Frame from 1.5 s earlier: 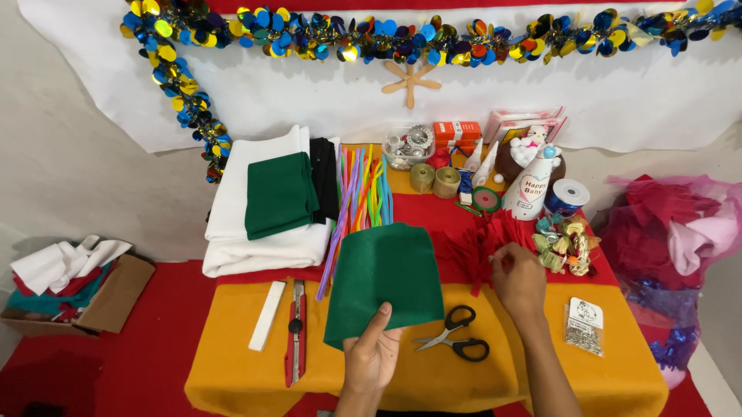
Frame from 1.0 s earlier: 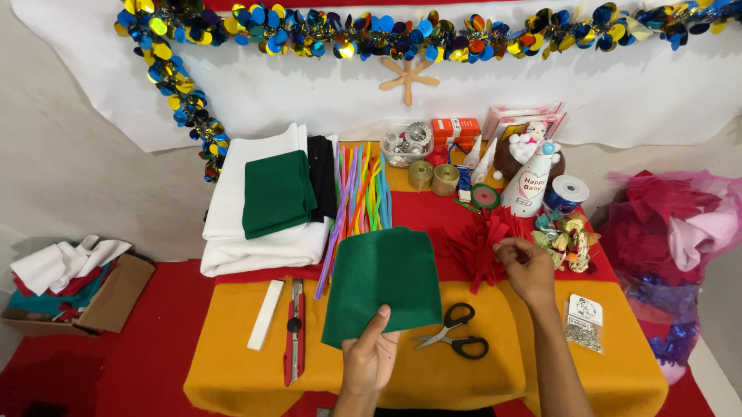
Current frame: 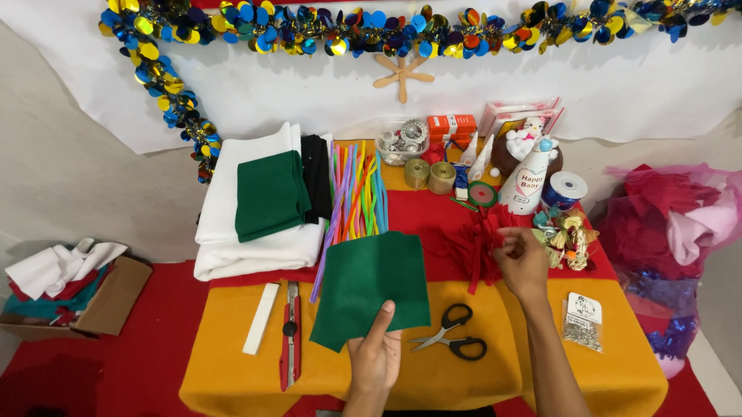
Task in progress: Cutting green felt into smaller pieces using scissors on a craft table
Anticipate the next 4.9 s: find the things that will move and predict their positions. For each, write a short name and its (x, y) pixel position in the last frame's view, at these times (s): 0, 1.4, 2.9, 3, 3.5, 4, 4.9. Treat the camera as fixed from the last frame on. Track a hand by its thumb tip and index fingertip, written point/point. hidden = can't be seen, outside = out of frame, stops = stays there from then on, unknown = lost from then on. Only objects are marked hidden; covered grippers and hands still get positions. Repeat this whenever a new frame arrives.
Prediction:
green felt piece: (373, 285) (386, 289) (389, 294) (391, 293) (356, 290) (383, 306) (426, 320)
red felt strip: hidden (445, 296) (475, 272) hidden hidden hidden hidden
left hand: (389, 308)/(358, 279) (409, 318)/(389, 289) (430, 315)/(408, 291) (432, 313)/(409, 289) (318, 334)/(306, 305) (307, 294)/(297, 272) (403, 333)/(393, 289)
right hand: (503, 252)/(500, 234) (447, 272)/(450, 265) (474, 253)/(456, 276) (463, 274)/(449, 285) (484, 271)/(486, 263) (490, 315)/(490, 320) (474, 328)/(472, 324)

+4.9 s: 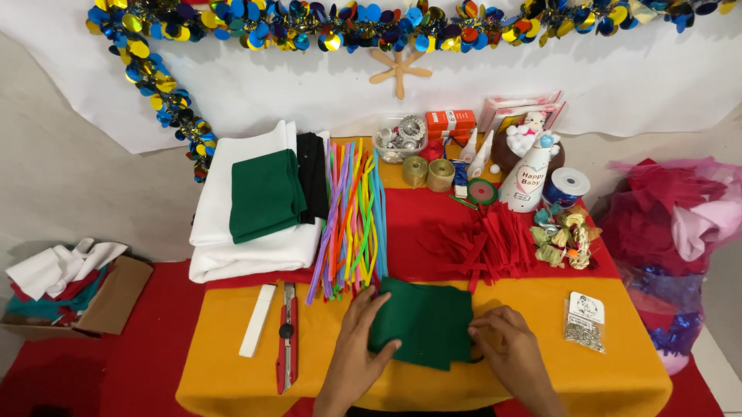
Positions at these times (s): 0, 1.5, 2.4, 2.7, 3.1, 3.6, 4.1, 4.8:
green felt piece: (423, 323) (434, 321) (421, 282) (420, 280) (404, 305) (390, 302) (409, 318) (423, 307)
black-handled scissors: (475, 352) hidden (450, 336) (453, 331) (459, 328) (483, 367) (494, 299) (536, 286)
left hand: (399, 338)/(388, 293) (386, 313)/(384, 306) (376, 296)/(376, 279) (383, 298)/(377, 272) (398, 310)/(389, 277) (385, 299)/(373, 271) (378, 308)/(373, 274) (387, 298)/(380, 276)
right hand: (473, 331)/(471, 327) (481, 315)/(482, 305) (464, 347)/(449, 320) (458, 348)/(455, 329) (462, 351)/(458, 322) (476, 392)/(473, 370) (451, 308)/(477, 302) (466, 289)/(488, 275)

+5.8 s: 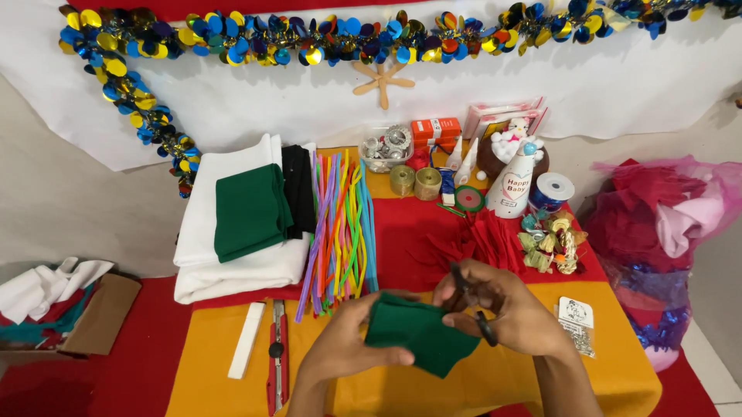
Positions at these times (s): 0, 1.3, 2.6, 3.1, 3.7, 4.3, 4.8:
green felt piece: (422, 332) (431, 329) (442, 341) (440, 341) (444, 343) (450, 341) (455, 343)
black-handled scissors: (470, 301) (506, 297) (521, 312) (518, 322) (515, 324) stops
left hand: (415, 355)/(418, 305) (419, 307)/(384, 336) (431, 326)/(426, 316) (432, 324)/(428, 317) (434, 322)/(431, 313) (440, 322)/(439, 315) (447, 322)/(444, 316)
right hand: (444, 319)/(447, 301) (479, 320)/(477, 283) (526, 366)/(563, 330) (528, 364)/(548, 326) (520, 376)/(560, 329) (524, 376)/(564, 327) (530, 353)/(557, 339)

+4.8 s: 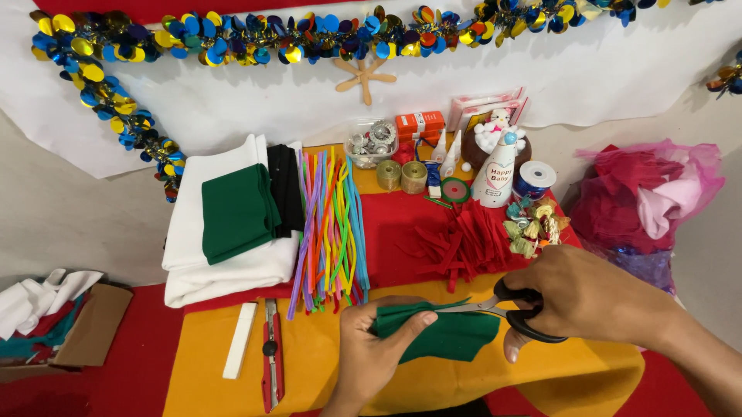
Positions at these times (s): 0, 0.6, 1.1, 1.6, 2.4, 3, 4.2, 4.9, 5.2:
green felt piece: (441, 332) (438, 331) (438, 345) (436, 362) (431, 363) (423, 347) (422, 352) (414, 333) (430, 387)
black-handled scissors: (496, 308) (484, 303) (479, 304) (468, 308) (460, 308) (479, 296) (444, 298) (488, 275) (453, 330)
left hand: (432, 312)/(430, 306) (432, 310)/(430, 310) (442, 317)/(441, 309) (454, 321)/(445, 328) (452, 320)/(434, 333) (424, 309)/(425, 302) (414, 330)/(409, 319) (367, 341)/(373, 339) (396, 380)/(409, 310)
right hand: (514, 338)/(539, 322) (492, 329)/(522, 303) (501, 317)/(517, 304) (487, 329)/(494, 304) (485, 324)/(481, 306) (475, 344)/(472, 313) (421, 311)/(429, 303) (455, 285)/(458, 272) (440, 373)/(433, 367)

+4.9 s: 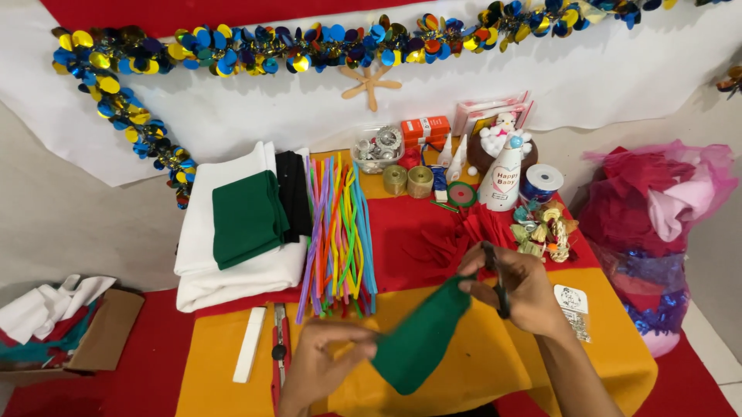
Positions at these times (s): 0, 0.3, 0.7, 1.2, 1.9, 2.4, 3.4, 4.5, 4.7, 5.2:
green felt piece: (422, 336) (439, 388) (424, 368) (428, 333) (435, 343) (435, 347) (423, 361) (443, 296) (455, 294) (421, 311)
black-handled scissors: (495, 278) (461, 332) (469, 290) (477, 325) (480, 329) (477, 330) (468, 309) (514, 289) (537, 290) (489, 288)
thin green felt trimming: hidden hidden hidden hidden hidden hidden hidden (383, 328) (400, 351) (403, 358)
left hand: (375, 344)/(381, 342) (404, 383)/(417, 313) (434, 359)/(412, 350) (429, 316)/(423, 321) (432, 315)/(433, 313) (435, 320)/(436, 317) (407, 320)/(394, 347) (399, 331)/(402, 322) (393, 336)/(391, 307) (395, 288)/(398, 289)
right hand: (462, 288)/(465, 275) (448, 374)/(441, 369) (438, 316)/(436, 292) (467, 374)/(500, 326) (500, 343)/(512, 329) (487, 349)/(509, 336) (451, 328)/(441, 308) (486, 281)/(479, 282) (500, 267)/(498, 270) (463, 293)/(450, 256)

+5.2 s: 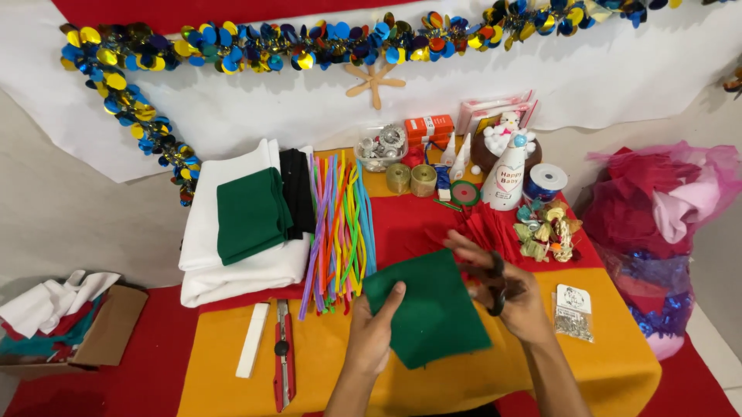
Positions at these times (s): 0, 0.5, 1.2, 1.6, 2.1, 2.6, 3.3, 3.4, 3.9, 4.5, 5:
green felt piece: (427, 308) (406, 311) (392, 303) (400, 306) (425, 317) (420, 333) (423, 326) (431, 322) (434, 328) (389, 271) (387, 278)
black-handled scissors: (496, 285) (476, 341) (457, 338) (455, 335) (494, 297) (455, 294) (472, 279) (464, 285) (481, 282) (433, 360) (432, 347)
left hand: (401, 285)/(403, 286) (375, 290)/(374, 302) (356, 285)/(375, 285) (375, 293)/(388, 284) (411, 302)/(413, 297) (413, 307)/(421, 299) (394, 326)/(413, 308) (382, 348)/(422, 327) (397, 301)/(390, 329) (377, 283)/(362, 256) (385, 288)/(367, 261)
right hand: (470, 290)/(457, 253) (486, 353)/(477, 335) (465, 345)/(466, 327) (460, 346)/(457, 329) (465, 319)/(480, 288) (466, 310)/(456, 284) (458, 284)/(470, 267) (459, 284)/(458, 275) (460, 309)/(466, 266) (419, 399)/(440, 360) (417, 371)/(453, 345)

